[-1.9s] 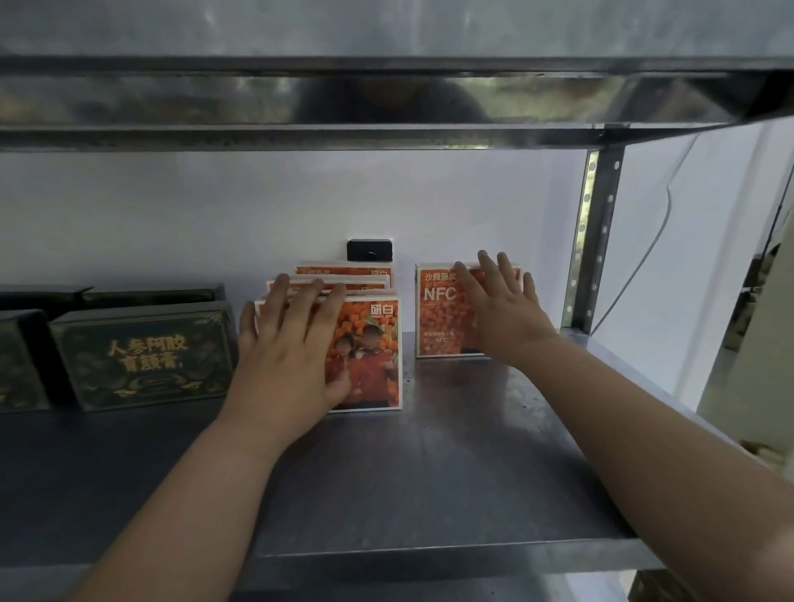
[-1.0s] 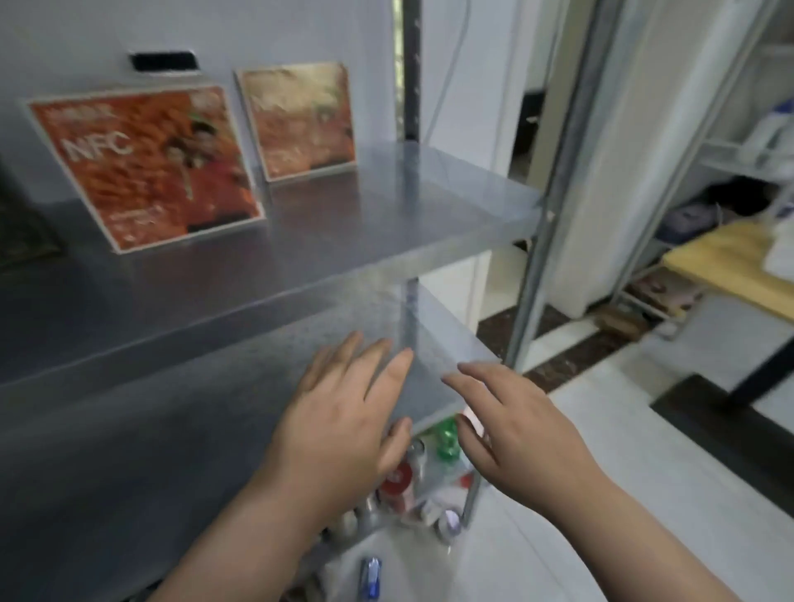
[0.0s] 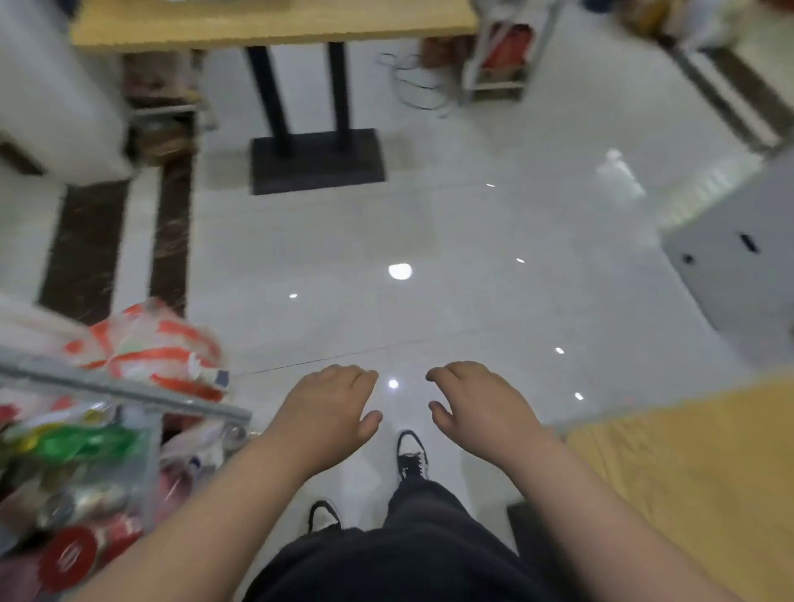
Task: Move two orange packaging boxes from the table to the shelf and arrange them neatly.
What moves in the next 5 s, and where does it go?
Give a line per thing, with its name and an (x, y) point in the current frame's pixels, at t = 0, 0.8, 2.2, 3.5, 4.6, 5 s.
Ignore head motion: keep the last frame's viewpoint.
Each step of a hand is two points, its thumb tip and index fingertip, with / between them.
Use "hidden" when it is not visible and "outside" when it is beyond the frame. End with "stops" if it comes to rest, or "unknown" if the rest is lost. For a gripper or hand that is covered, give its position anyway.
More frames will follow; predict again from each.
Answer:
left hand: (375, 414)/(364, 387) outside outside outside outside outside
right hand: (435, 396)/(429, 369) outside outside outside outside outside

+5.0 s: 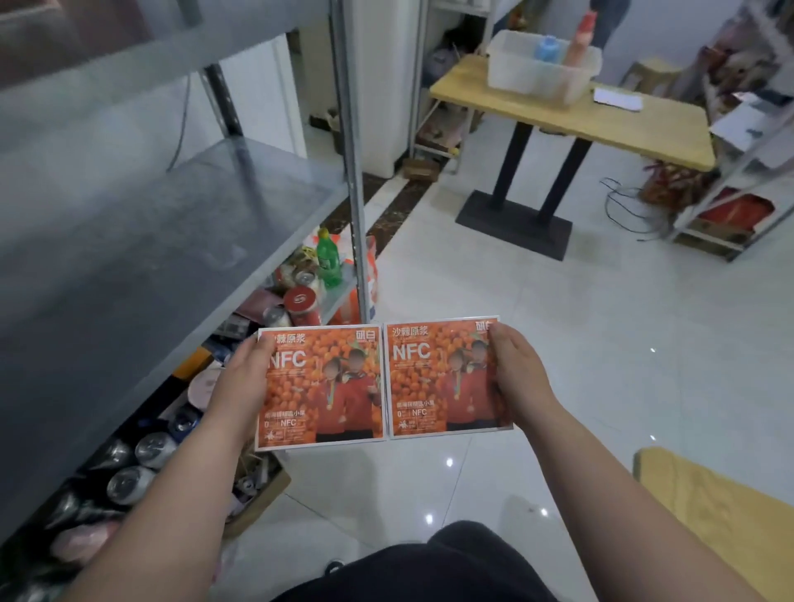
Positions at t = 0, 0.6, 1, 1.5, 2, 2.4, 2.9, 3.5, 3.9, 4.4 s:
orange NFC box: (320, 386) (314, 250) (187, 113) outside outside outside outside outside stops
orange NFC box: (448, 376) (428, 196) (335, 52) outside outside outside outside outside outside outside
left hand: (267, 328)/(282, 337) (250, 209)/(270, 213) (55, 15)/outside outside outside outside outside outside (166, 60)/(115, 47) (324, 192)/(311, 166)
right hand: (497, 322)/(476, 332) (429, 162)/(432, 153) outside outside outside outside outside outside outside/(166, 2) (365, 183)/(349, 176)

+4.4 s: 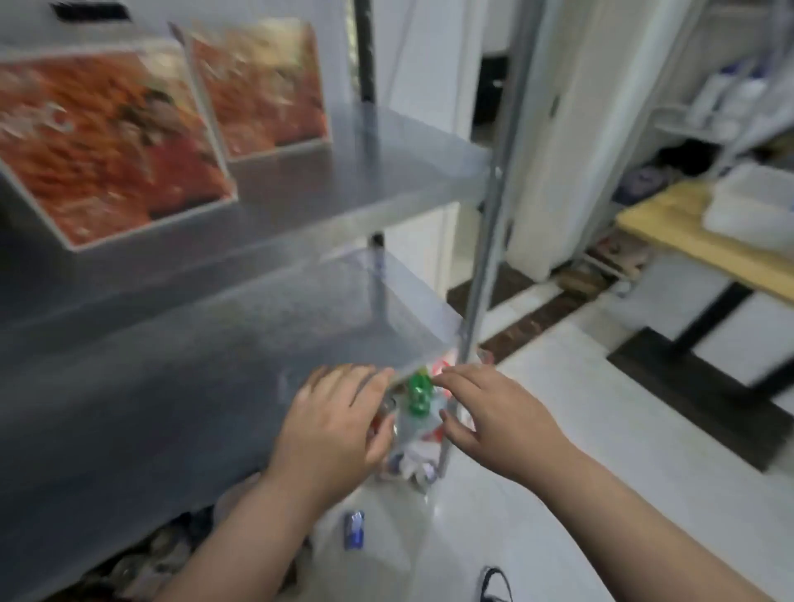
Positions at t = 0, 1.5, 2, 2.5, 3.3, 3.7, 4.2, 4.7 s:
left hand: (386, 417)/(386, 374) outside outside unknown
right hand: (446, 415)/(435, 387) outside unknown

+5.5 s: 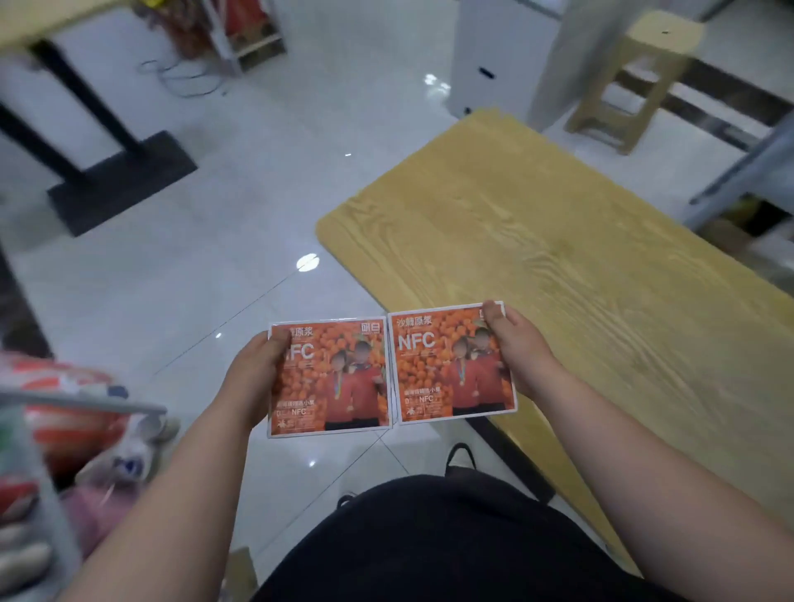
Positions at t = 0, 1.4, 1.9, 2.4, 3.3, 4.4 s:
orange NFC box: (329, 376) outside outside hidden hidden hidden
orange NFC box: (452, 361) (18, 278) outside hidden hidden hidden
left hand: (286, 328)/(299, 338) outside outside unknown
right hand: (483, 295)/(474, 321) outside outside unknown

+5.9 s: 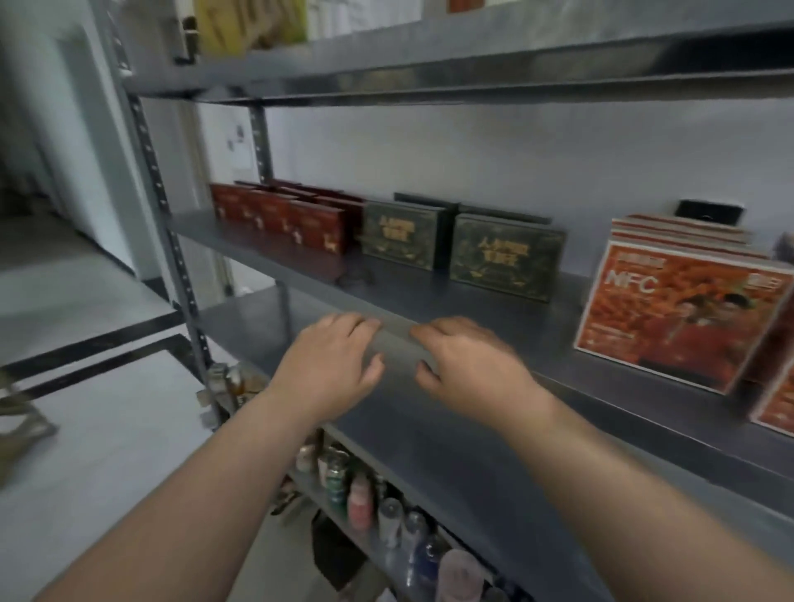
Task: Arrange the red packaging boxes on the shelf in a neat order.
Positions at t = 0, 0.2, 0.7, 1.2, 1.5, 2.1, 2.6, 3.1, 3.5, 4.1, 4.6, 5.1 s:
red box with deer picture: hidden hidden (280, 183) (280, 183) (280, 183) (284, 187) (282, 188) (283, 188) (282, 188) (280, 187) (251, 173) (251, 173)
red box with deer picture: hidden hidden (313, 189) (313, 189) (313, 189) (316, 193) (316, 194) (315, 193) (315, 193) (313, 192) (280, 178) (280, 178)
left hand: (381, 355)/(373, 323) (302, 325)/(303, 299) (234, 245)/(238, 227) (249, 192)/(252, 186) (256, 172)/(260, 164) (279, 186)/(294, 182) (277, 184)/(290, 184) (277, 184)/(290, 184) (276, 184)/(290, 183) (274, 183)/(288, 182) (256, 175)/(266, 171) (253, 190)/(265, 184)
right hand: (419, 361)/(417, 337) (341, 320)/(341, 296) (271, 240)/(271, 227) (277, 191)/(280, 185) (293, 180)/(298, 174) (316, 194)/(323, 184) (321, 192)/(320, 188) (320, 192)/(320, 188) (320, 191)/(319, 187) (317, 191)/(318, 187) (276, 179)/(291, 177) (292, 198)/(299, 189)

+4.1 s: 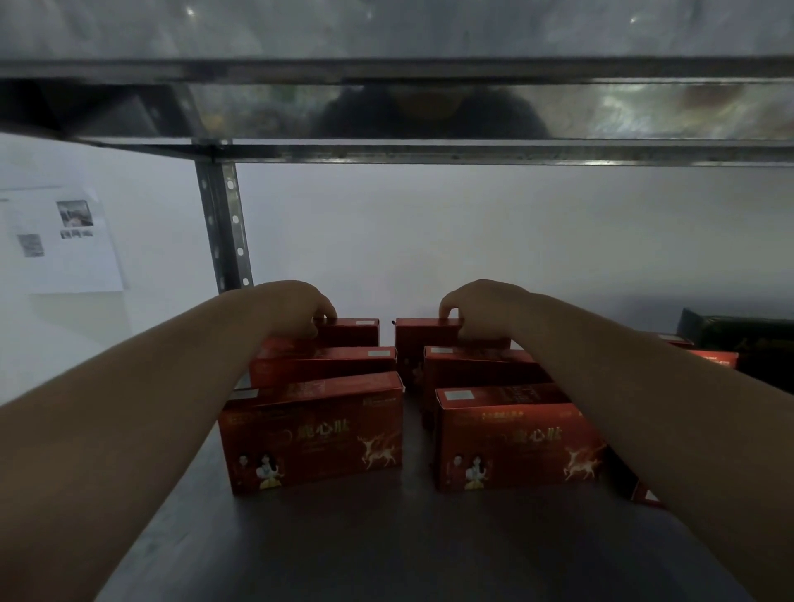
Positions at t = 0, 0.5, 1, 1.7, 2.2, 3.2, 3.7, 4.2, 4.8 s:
red box with deer picture: (314, 433) (314, 433) (314, 433) (314, 433) (314, 433) (301, 421) (296, 413) (299, 410) (291, 408)
red box with deer picture: (520, 438) (520, 438) (520, 438) (520, 438) (520, 438) (493, 425) (475, 408) stops
red box with deer picture: (325, 362) (325, 362) (313, 360) (308, 357) (311, 356) (307, 346) stops
red box with deer picture: (493, 367) (493, 367) (477, 365) (463, 364) (463, 363) (458, 349) stops
left hand: (312, 328)/(335, 317) (345, 336)/(351, 316) (300, 368)/(319, 339) (292, 361)/(315, 334) (298, 359)/(320, 330) (346, 414)/(365, 352) (337, 427)/(347, 357) (337, 424)/(345, 357) (331, 422)/(337, 354)
right hand: (463, 329)/(441, 318) (445, 338)/(446, 320) (467, 369)/(451, 340) (454, 360)/(438, 332) (455, 360)/(439, 333) (434, 434)/(417, 366) (442, 425)/(438, 362) (439, 419)/(432, 353) (441, 418)/(433, 354)

